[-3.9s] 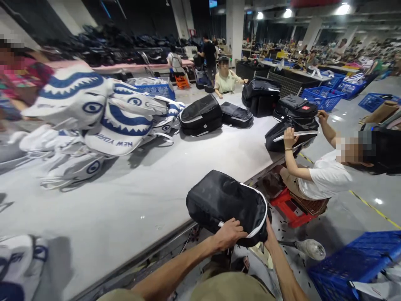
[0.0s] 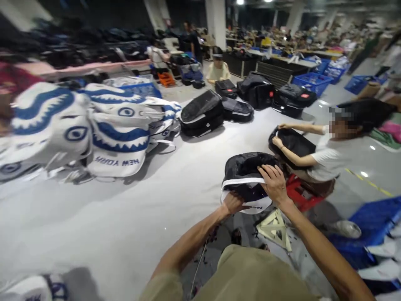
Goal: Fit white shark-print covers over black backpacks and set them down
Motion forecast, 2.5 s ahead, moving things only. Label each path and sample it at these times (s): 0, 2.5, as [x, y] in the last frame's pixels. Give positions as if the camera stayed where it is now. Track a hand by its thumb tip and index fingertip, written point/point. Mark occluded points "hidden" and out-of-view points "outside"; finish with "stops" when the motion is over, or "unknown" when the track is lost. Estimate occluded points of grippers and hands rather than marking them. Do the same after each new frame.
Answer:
white shark-print backpack with black lining: [249, 181] [325, 234]
left hand: [250, 206]/[244, 207] [348, 209]/[330, 208]
right hand: [258, 181]/[257, 169] [385, 246]/[360, 247]

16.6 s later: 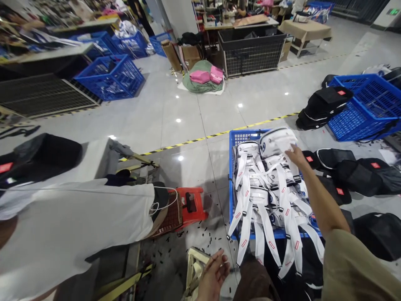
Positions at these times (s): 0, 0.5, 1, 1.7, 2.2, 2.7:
white shark-print backpack with black lining: hidden hidden [284, 134] [287, 146] [299, 115] [284, 161]

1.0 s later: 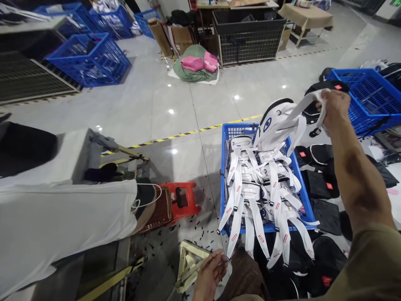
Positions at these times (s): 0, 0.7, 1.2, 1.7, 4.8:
white shark-print backpack with black lining: [277, 127] [279, 140] [293, 107] [275, 156] hidden
left hand: [220, 251]/[219, 252] [213, 250]/[213, 249] [212, 248]/[211, 248] [216, 256]/[214, 254] unknown
right hand: [319, 95]/[317, 95] [321, 72]/[323, 77] [336, 77]/[332, 77] [286, 184]/[286, 183] outside

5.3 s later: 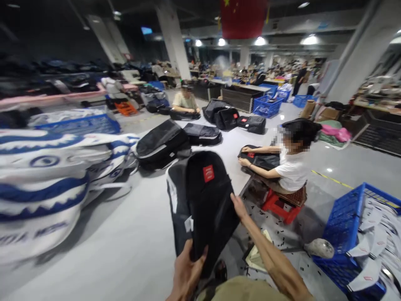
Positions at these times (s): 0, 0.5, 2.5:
white shark-print backpack with black lining and red label: [200, 209] [198, 204] [205, 222]
left hand: [205, 245]/[199, 246] [187, 231]/[182, 232] [186, 227]/[185, 217]

